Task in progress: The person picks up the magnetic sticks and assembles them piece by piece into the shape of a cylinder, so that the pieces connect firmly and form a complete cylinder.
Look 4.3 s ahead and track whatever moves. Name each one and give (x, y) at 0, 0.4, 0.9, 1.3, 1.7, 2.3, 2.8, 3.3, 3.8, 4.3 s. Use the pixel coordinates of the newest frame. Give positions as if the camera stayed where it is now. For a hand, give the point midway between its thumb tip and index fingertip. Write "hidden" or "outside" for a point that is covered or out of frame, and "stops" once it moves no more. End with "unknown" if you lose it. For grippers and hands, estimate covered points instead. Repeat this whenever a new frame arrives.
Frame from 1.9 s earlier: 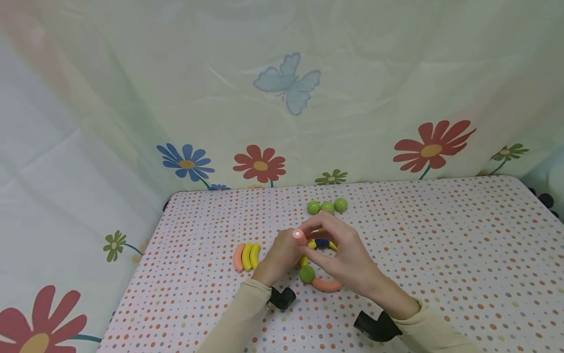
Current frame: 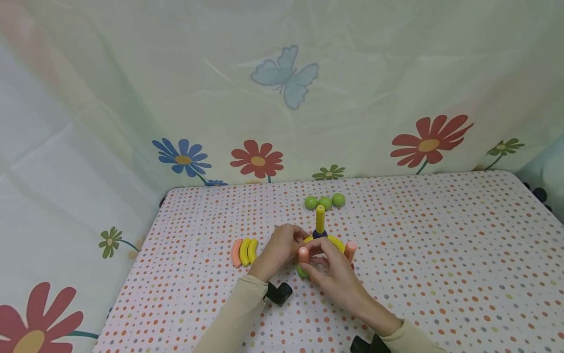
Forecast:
green magnetic ball: (338, 200) (338, 200) (338, 200) (339, 201) (342, 204) (351, 200) (330, 190) (324, 203) stops
right hand: (314, 258) (319, 253) (363, 194) (351, 202) (353, 206) (359, 200) (338, 195) (334, 210) (330, 210) (336, 185)

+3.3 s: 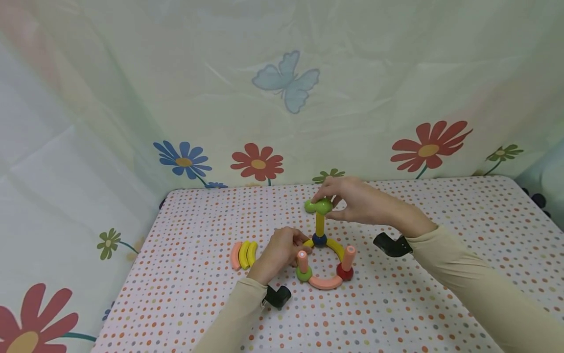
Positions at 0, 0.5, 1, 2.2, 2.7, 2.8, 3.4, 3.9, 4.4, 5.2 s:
green magnetic ball: hidden hidden hidden (351, 226) (367, 219) (368, 217) (357, 238) (353, 243) stops
left hand: (323, 247) (323, 248) (322, 248) (322, 248) (322, 247) (323, 247) (323, 247) (323, 247) (323, 247) (321, 201)
right hand: (333, 213) (329, 213) (336, 188) (356, 230) (373, 224) (374, 222) (362, 250) (358, 257) (353, 255) (356, 274)

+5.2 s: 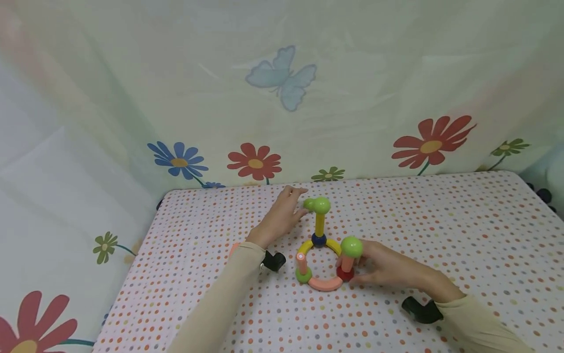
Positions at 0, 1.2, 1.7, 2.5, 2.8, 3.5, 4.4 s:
green magnetic ball: (309, 205) (295, 221) (298, 253) stops
curved yellow magnetic stick: (249, 257) (249, 257) (249, 257) (249, 257) (249, 257) (249, 257) (264, 253)
left hand: (320, 201) (311, 226) (316, 259) (323, 263) (323, 263) (276, 229) (277, 256)
right hand: (356, 276) (355, 277) (353, 276) (353, 277) (355, 277) (350, 199) (331, 215)

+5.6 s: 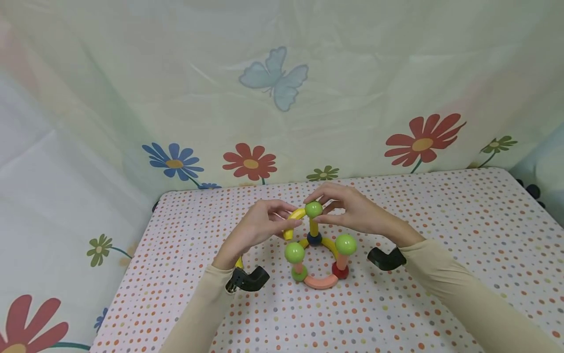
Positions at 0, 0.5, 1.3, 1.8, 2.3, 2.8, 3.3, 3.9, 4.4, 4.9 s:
magnetic ring base with upright sticks: (319, 260) (320, 261) (320, 274) (320, 261) (320, 261) (320, 260) (320, 260) (319, 260) (313, 261) (313, 261)
straight pink magnetic stick: (298, 267) (298, 267) (298, 264) (298, 263) (298, 263) (297, 264) (296, 257) (300, 234) (307, 227) (307, 228)
green magnetic ball: (314, 209) (315, 209) (315, 209) (315, 209) (315, 209) (315, 209) (320, 207) (347, 220) (343, 245) (343, 246)
green magnetic ball: (345, 244) (345, 244) (345, 244) (345, 244) (345, 244) (346, 245) (345, 248) (320, 259) (290, 250) (291, 248)
green magnetic ball: (294, 253) (294, 253) (295, 248) (296, 247) (296, 247) (296, 247) (295, 240) (299, 217) (308, 210) (309, 210)
curved yellow magnetic stick: (293, 219) (293, 220) (294, 218) (295, 219) (295, 219) (295, 219) (299, 214) (323, 208) (333, 218) (332, 217)
left hand: (311, 219) (311, 215) (310, 214) (310, 213) (299, 255) (318, 265) (316, 262) (314, 242) (320, 237) (304, 232)
right hand: (323, 213) (331, 205) (304, 258) (332, 213) (348, 230) (326, 239) (331, 239) (348, 250) (349, 272) (359, 217)

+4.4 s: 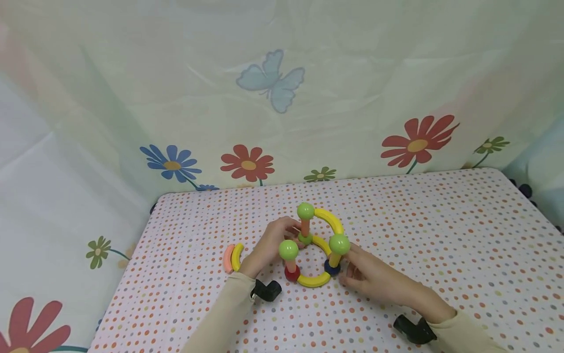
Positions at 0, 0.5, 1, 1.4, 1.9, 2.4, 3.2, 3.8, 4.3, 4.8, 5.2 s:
curved yellow magnetic stick: (235, 257) (235, 257) (242, 255) (247, 254) (265, 231) (283, 223) (282, 228) (289, 217) (287, 222) stops
left hand: (317, 238) (302, 232) (258, 249) (262, 250) (283, 224) (305, 219) (304, 216) (304, 213) (301, 214) (295, 254) (307, 274)
right hand: (346, 271) (355, 217) (319, 212) (317, 214) (315, 216) (316, 215) (308, 233) (297, 257) (330, 222) (354, 253) (338, 263)

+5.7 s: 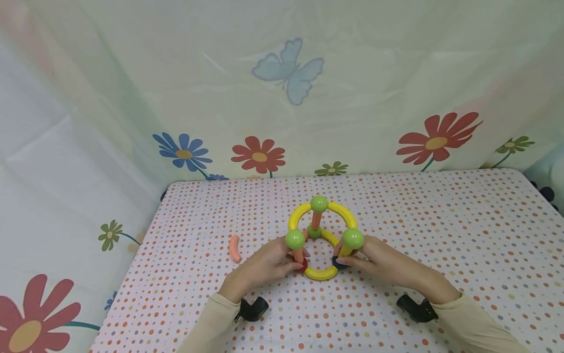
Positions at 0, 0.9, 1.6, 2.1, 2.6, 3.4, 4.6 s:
straight pink magnetic stick: (316, 221) (316, 221) (328, 224) (343, 236) (343, 258) stops
green magnetic ball: (353, 238) (353, 238) (351, 253) (319, 259) (293, 246) stops
green magnetic ball: (295, 239) (295, 239) (294, 232) (304, 209) (318, 204) stops
green magnetic ball: (319, 204) (319, 204) (333, 208) (350, 223) (345, 243) stops
curved yellow magnetic stick: (344, 212) (344, 212) (355, 225) (346, 250) (319, 259) stops
curved yellow magnetic stick: (297, 214) (297, 213) (307, 209) (329, 206) (341, 215) stops
curved pink magnetic stick: (234, 248) (234, 248) (234, 248) (234, 248) (234, 248) hidden (278, 219)
left hand: (314, 267) (316, 261) (315, 257) (317, 235) (328, 230) (263, 224) (296, 214)
right hand: (348, 259) (343, 234) (340, 236) (352, 252) (354, 266) (339, 204) (329, 207)

